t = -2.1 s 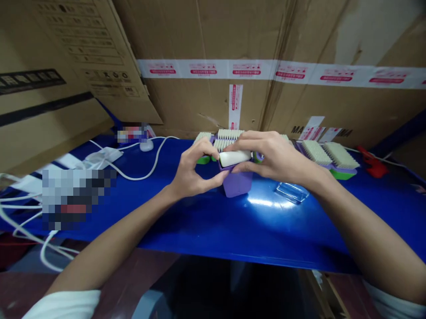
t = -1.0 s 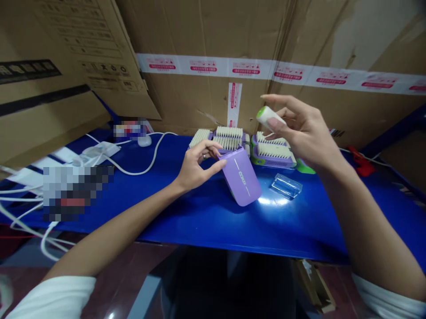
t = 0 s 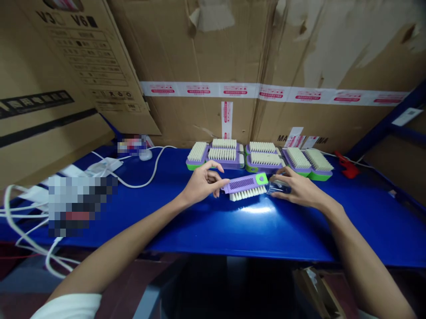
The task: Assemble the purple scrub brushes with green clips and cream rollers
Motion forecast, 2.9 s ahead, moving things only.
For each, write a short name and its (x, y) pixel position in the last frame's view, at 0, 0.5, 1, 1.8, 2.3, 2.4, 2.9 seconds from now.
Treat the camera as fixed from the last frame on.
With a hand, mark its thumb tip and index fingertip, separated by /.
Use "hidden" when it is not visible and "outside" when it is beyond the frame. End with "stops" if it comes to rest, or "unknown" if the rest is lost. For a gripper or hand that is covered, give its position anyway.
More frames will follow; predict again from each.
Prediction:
purple scrub brush: (245, 186) (234, 181) (230, 180) (234, 190) (242, 183) (243, 183) (249, 187)
cream roller: (277, 185) (276, 183) (266, 180) (263, 177) stops
clear plastic cover: (278, 189) (276, 181) (264, 180) hidden hidden hidden hidden
green clip with spring: (262, 179) (251, 178) (247, 175) hidden hidden hidden hidden
left hand: (233, 185)/(221, 175) (223, 176)/(218, 171) (218, 172)/(217, 172) (218, 167)/(219, 173) (238, 202)/(232, 164) (239, 200)/(232, 169) (246, 209)/(236, 179)
right hand: (269, 193)/(269, 183) (276, 181)/(272, 173) (263, 183)/(261, 172) (247, 201)/(243, 174) (251, 196)/(249, 168) (253, 195)/(249, 167) (258, 197)/(251, 169)

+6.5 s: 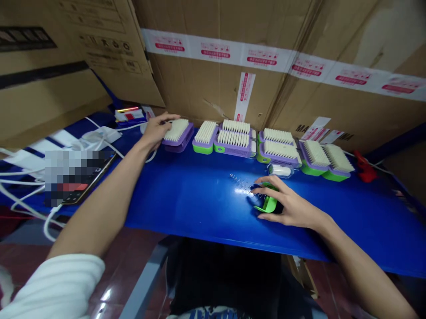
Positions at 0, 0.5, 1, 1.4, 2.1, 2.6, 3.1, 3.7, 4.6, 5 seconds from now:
green clip with spring: (268, 202) (231, 199) (207, 181) (207, 187) stops
purple scrub brush: (205, 136) (205, 136) (205, 136) (206, 133) (205, 133) (210, 112) (267, 159) (251, 164) (220, 125) (198, 105)
green clip with spring: (202, 149) (202, 149) (205, 148) (207, 148) (206, 146) (196, 126) (278, 192) hidden hidden (234, 185)
clear plastic cover: hidden hidden hidden hidden hidden (232, 90) (272, 120) hidden hidden hidden
right hand: (258, 216)/(249, 194) (233, 205)/(229, 186) (240, 192)/(233, 190) (253, 190)/(246, 192) (245, 179)/(238, 176) (250, 173)/(250, 148) (269, 172)/(257, 156) (257, 182)/(274, 142) unknown

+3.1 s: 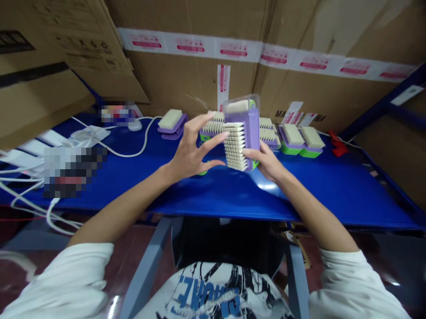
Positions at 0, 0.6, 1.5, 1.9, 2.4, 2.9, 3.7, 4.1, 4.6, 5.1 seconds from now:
purple scrub brush: (242, 137) (230, 144) (201, 112) (179, 96) (191, 105) (238, 138) (262, 131) (264, 129) (267, 125) (269, 123)
green clip with spring: (254, 165) hidden hidden (220, 169) (211, 170) stops
clear plastic cover: (240, 102) hidden hidden hidden hidden (206, 139) (195, 143) (180, 122) (191, 129) (235, 147)
cream roller: (238, 107) hidden hidden hidden hidden (209, 139) (230, 131) (231, 128) (240, 121) (242, 120)
left hand: (228, 163)/(223, 136) (224, 164)/(218, 125) (204, 141)/(183, 105) (189, 120)/(159, 94) (199, 132)/(175, 97) (221, 163)/(220, 125) (208, 143)/(205, 135) (206, 137)/(193, 113) (202, 132)/(192, 128) (237, 149)/(238, 125)
right hand: (242, 146)/(235, 137) (237, 159)/(245, 121) unknown

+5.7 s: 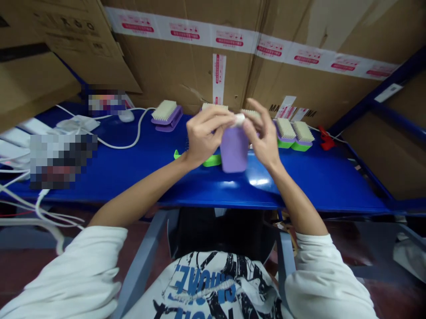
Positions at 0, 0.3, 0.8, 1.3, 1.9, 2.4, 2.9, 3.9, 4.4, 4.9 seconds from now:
purple scrub brush: (234, 148) (228, 160) (238, 148) (235, 154) (242, 153) (244, 153) (254, 146) (266, 123) (197, 92) (189, 113)
cream roller: (236, 120) (242, 136) (237, 129) (231, 134) (242, 130) (234, 127) (198, 98) (163, 152) stops
left hand: (235, 121)/(237, 121) (240, 121)/(239, 118) (236, 146)/(232, 126) (241, 136)/(242, 133) (249, 138)/(250, 130) (240, 127)/(238, 127) (198, 93)/(196, 98) (262, 157)/(293, 131) (199, 105)/(195, 72) (183, 107)/(185, 101)
right hand: (236, 130)/(245, 104) (227, 156)/(237, 112) (241, 140)/(252, 129) (236, 147)/(247, 134) (244, 147)/(256, 133) (240, 156)/(239, 125) (251, 138)/(257, 116) (290, 114)/(257, 111) (248, 136)/(259, 108) (247, 139)/(251, 133)

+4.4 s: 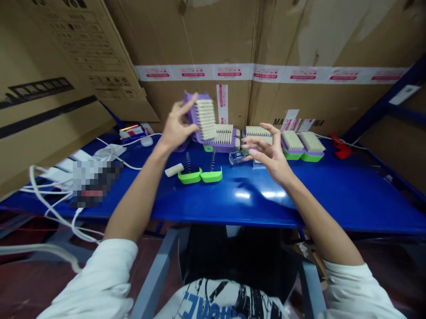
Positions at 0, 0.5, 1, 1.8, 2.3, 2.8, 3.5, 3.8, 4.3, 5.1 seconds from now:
purple scrub brush: (168, 138) (168, 138) (174, 134) (181, 136) stops
purple scrub brush: (202, 117) (198, 133) (195, 137) stops
clear plastic cover: (238, 158) (238, 158) (238, 158) (240, 159) (241, 156) (243, 149) (251, 140) (290, 131) (292, 135) (266, 174)
cream roller: (174, 170) (174, 170) (174, 170) (174, 170) (174, 170) (205, 159) (255, 140) (290, 129) (294, 133) (267, 173)
left hand: (205, 127)/(201, 100) (192, 129)/(194, 123) (180, 132)/(182, 129) (193, 148)/(182, 128) unknown
right hand: (249, 152)/(259, 124) (250, 153)/(255, 147) (246, 162)/(246, 162) (252, 159)/(249, 158) (245, 164)/(241, 154) (244, 155)/(248, 139) (260, 140)/(265, 133) (301, 125)/(299, 124) (288, 134)/(290, 129) (262, 180)/(261, 168)

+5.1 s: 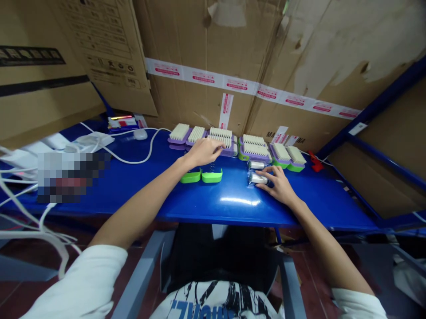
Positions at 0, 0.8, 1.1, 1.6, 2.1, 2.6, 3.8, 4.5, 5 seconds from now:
purple scrub brush with green clip: (224, 144) (224, 144) (224, 144) (224, 144) (224, 144) (224, 144) (219, 144) (219, 143) (232, 124)
left hand: (220, 149)/(225, 150) (217, 178)/(217, 164) (211, 182)/(213, 168) (207, 177)/(204, 159) (199, 181)/(197, 172) (189, 174)/(185, 175) (199, 176)/(201, 169) (199, 177)/(200, 171) (202, 181)/(202, 163)
right hand: (257, 184)/(256, 173) (248, 174)/(245, 166) (232, 163)/(228, 166) (229, 172)/(227, 175) (228, 172)/(224, 175) (219, 183)/(208, 174) (225, 154)/(222, 136) (221, 152)/(221, 136) (229, 140)/(235, 120)

